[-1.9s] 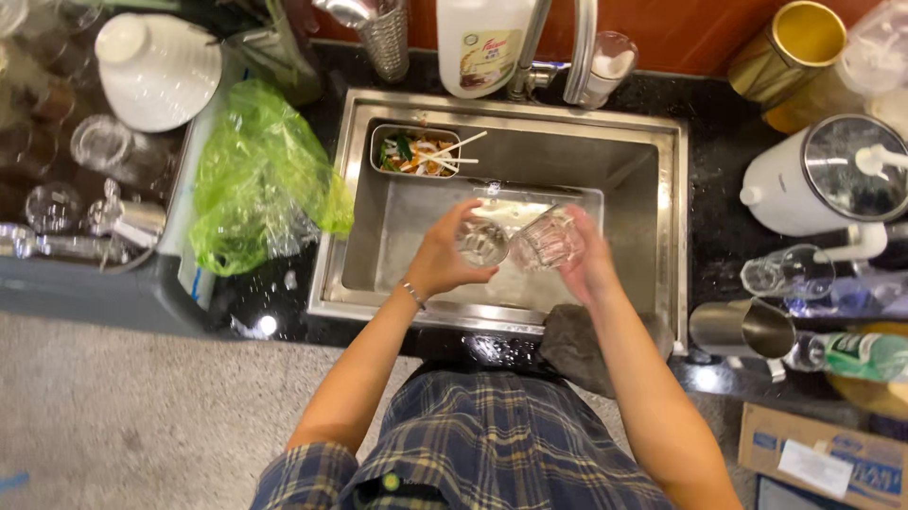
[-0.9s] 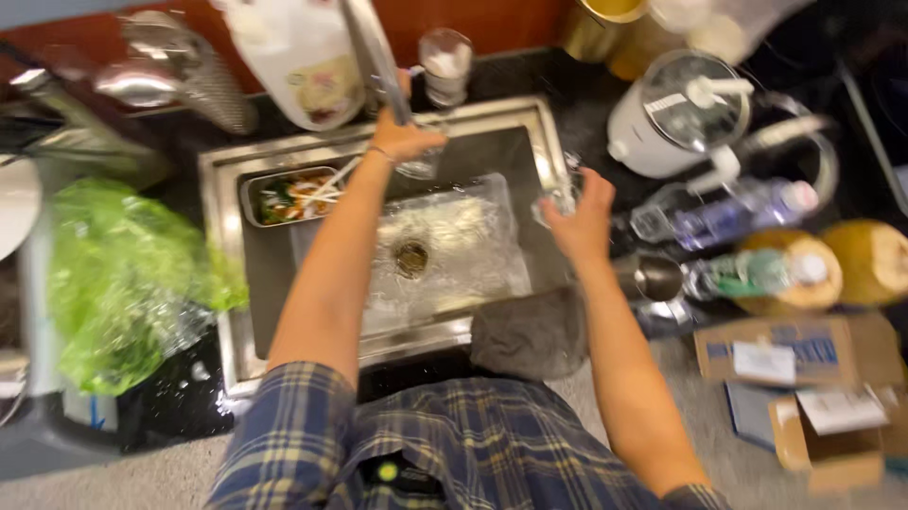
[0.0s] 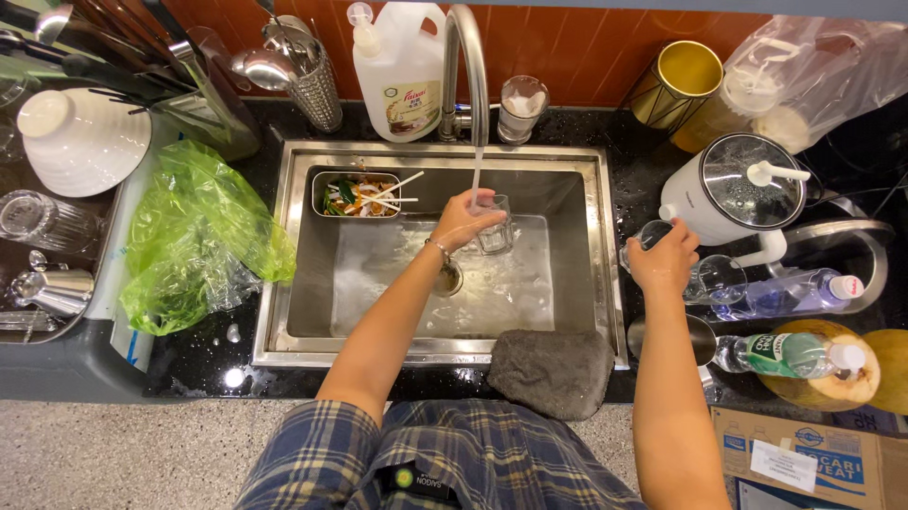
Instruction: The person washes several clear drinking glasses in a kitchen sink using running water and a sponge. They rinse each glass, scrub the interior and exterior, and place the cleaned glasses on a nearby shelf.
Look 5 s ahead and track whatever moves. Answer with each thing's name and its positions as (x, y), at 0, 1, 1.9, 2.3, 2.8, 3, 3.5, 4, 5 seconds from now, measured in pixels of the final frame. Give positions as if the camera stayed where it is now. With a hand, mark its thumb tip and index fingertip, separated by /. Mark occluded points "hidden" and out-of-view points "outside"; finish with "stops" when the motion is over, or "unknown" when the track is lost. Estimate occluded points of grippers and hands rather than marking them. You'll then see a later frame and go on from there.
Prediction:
clear drinking glass: (492, 225) (445, 259) (447, 243) (458, 266) (469, 269) (466, 269) (470, 270) (479, 268) (470, 266)
white mesh sponge: (524, 105) (523, 103) (488, 185) (472, 269) (481, 274) (489, 277) (481, 283) (477, 279) (470, 274)
left hand: (503, 218)/(494, 196) (431, 248)/(447, 244) (442, 254)/(428, 243) (451, 269)/(438, 257) (459, 257)/(449, 257) (447, 237)/(448, 250) (455, 237)/(459, 253) (459, 237)/(464, 267) (452, 240)/(451, 268)
right hand: (630, 245)/(678, 222) (512, 117)/(521, 103) (510, 180)/(520, 171) (475, 246)/(455, 255) (477, 246)/(459, 255) (504, 250)/(472, 254) (467, 272)/(460, 270) (458, 292)/(453, 277) (465, 296)/(448, 270)

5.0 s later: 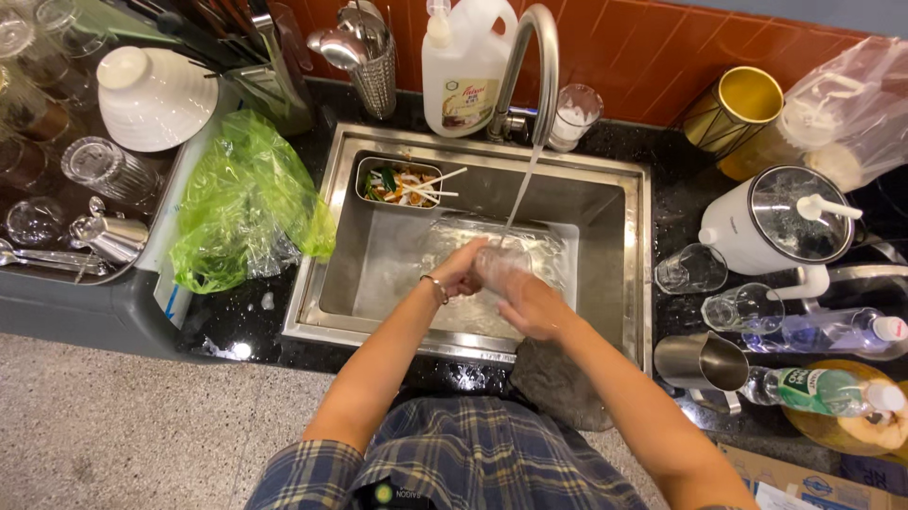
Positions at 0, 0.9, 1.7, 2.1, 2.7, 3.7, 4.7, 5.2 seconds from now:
clear drinking glass: (501, 268) (505, 272) (507, 267) (515, 265) (513, 256) (517, 264) (467, 261) (247, 300)
white mesh sponge: (508, 275) (512, 288) (509, 277) (531, 271) (532, 260) (540, 267) (508, 275) (486, 279)
left hand: (486, 239)/(482, 267) (491, 240)/(486, 267) (491, 232)/(486, 263) (495, 245)/(498, 243) (500, 240)/(499, 237) (504, 246)/(509, 255) (482, 289)/(458, 232) (286, 300)/(228, 288)
right hand: (499, 295)/(485, 268) (500, 295)/(509, 289) (491, 295)/(493, 279) (523, 247)/(515, 249) (530, 238)/(521, 249) (529, 258)/(524, 258) (495, 254)/(480, 256) (496, 254)/(472, 261)

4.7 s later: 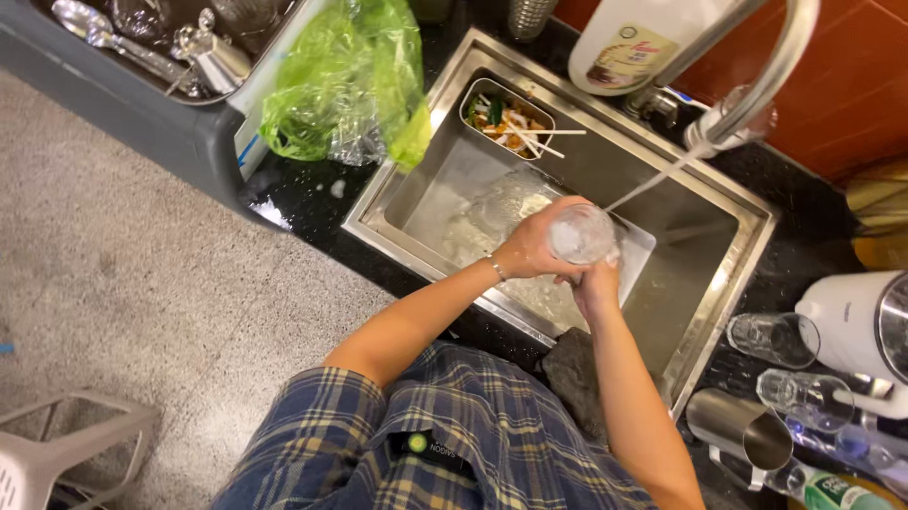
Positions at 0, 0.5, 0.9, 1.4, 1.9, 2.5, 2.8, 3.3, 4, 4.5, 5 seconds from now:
clear drinking glass: (580, 235) (348, 184) (320, 177) (343, 175) stops
clear drinking glass: (773, 337) (773, 337) (773, 337) (773, 337) (773, 337) (707, 235) (633, 194) (610, 241) (592, 248) (603, 240) (599, 257)
white mesh sponge: (602, 264) (574, 257) (547, 249) (607, 278) (621, 292) (638, 309) (642, 306) (670, 305) (616, 259) (623, 258) (611, 276)
left hand: (583, 271)/(585, 201) (382, 198)/(332, 163) (354, 181)/(297, 161) (469, 241)/(463, 218) (775, 372)/(824, 304) (724, 264)/(738, 213) (653, 196)/(647, 171) (621, 236)/(606, 246) (607, 230)/(594, 238) (602, 211)/(596, 208) (612, 218)/(608, 241)
right hand: (599, 237)/(579, 231) (598, 237)/(566, 233) (553, 233)/(541, 227) (605, 260)/(604, 257) (655, 296)/(642, 285) (647, 306)/(646, 296) (664, 309)/(654, 292) (700, 315)/(682, 290) (618, 242)/(598, 263) (653, 246)/(618, 233) (593, 275)/(606, 264)

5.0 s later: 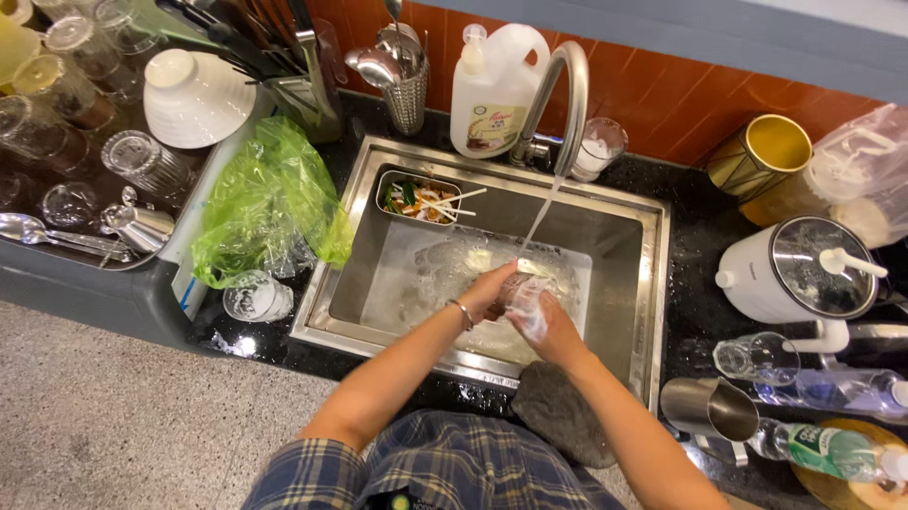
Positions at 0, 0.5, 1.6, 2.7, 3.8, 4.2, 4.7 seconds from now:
clear drinking glass: (522, 295) (525, 281) (534, 282) (526, 296) (524, 284) (483, 285) (237, 284)
white mesh sponge: (531, 309) (550, 295) (565, 296) (547, 315) (557, 283) (528, 268) (446, 277)
left hand: (516, 259)/(521, 279) (514, 255)/(516, 262) (512, 261)/(520, 277) (507, 281)/(509, 271) (513, 271)/(511, 264) (487, 308)/(488, 276) (260, 299)/(200, 273)
right hand: (515, 313)/(524, 300) (534, 283)/(524, 290) (562, 275)/(558, 281) (551, 286)/(530, 287) (551, 266)/(539, 275) (546, 248)/(530, 248) (460, 261)/(449, 259)

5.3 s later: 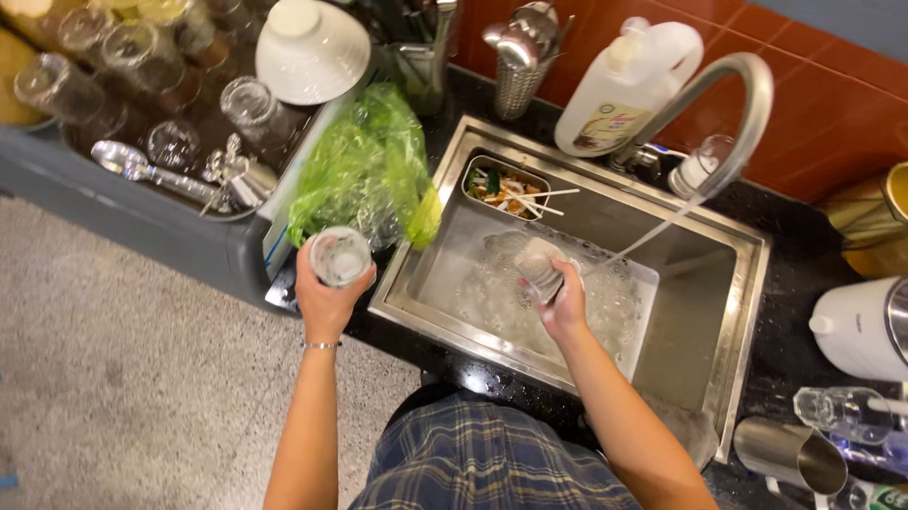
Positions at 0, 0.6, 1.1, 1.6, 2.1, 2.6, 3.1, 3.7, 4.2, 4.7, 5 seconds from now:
clear drinking glass: (840, 412) (840, 412) (836, 397) (781, 323) (631, 239) (612, 269) (592, 275) (592, 278) (572, 271) (593, 291) (607, 285)
white mesh sponge: (539, 271) (671, 311) (660, 331) (651, 348) (646, 336) (662, 327) (622, 298) (625, 298) (630, 307) (624, 318) (652, 304)
left hand: (372, 268)/(323, 235) (564, 273)/(554, 238) (833, 417)/(876, 401) (814, 352)/(786, 323) (650, 227)/(645, 215) (616, 247)/(621, 265) (611, 279)/(603, 261) (596, 254)/(593, 265) (574, 237)/(578, 257) (607, 259)/(601, 280) (613, 258)/(608, 274)
right hand: (557, 259)/(546, 250) (691, 317)/(669, 302) (645, 328)/(637, 319) (660, 334)/(647, 327) (663, 336)/(646, 322) (688, 325)/(671, 310) (638, 282)/(614, 277) (617, 279)/(605, 289) (623, 310)/(609, 292) (608, 311)/(611, 292) (634, 293)/(617, 293)

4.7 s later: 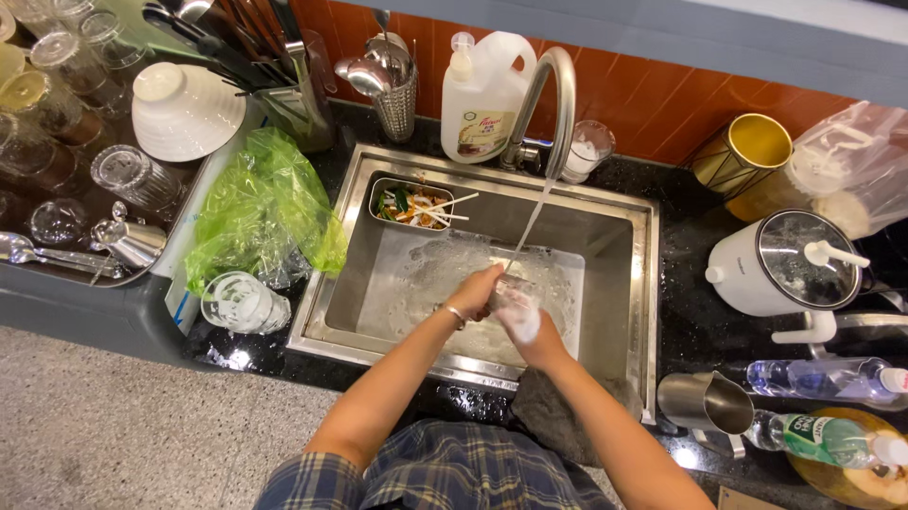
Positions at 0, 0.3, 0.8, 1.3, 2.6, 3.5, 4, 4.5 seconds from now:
clear drinking glass: (508, 295) (517, 286) (522, 288) (520, 274) (523, 299) (549, 291) (551, 265) (540, 238)
white mesh sponge: (521, 316) (540, 298) (551, 301) (549, 279) (525, 329) (564, 334) (561, 315) (583, 330)
left hand: (499, 263)/(500, 284) (499, 261)/(503, 277) (516, 272)/(511, 265) (513, 266)/(514, 261) (513, 266)/(513, 292) (559, 319)/(544, 263) (558, 293)/(546, 242) (534, 219)/(542, 223)
right hand: (503, 313)/(506, 294) (520, 291)/(508, 294) (546, 270)/(528, 279) (526, 285)/(516, 283) (503, 315)/(503, 302) (596, 285)/(570, 273) (569, 288)/(551, 286) (597, 317)/(577, 317)

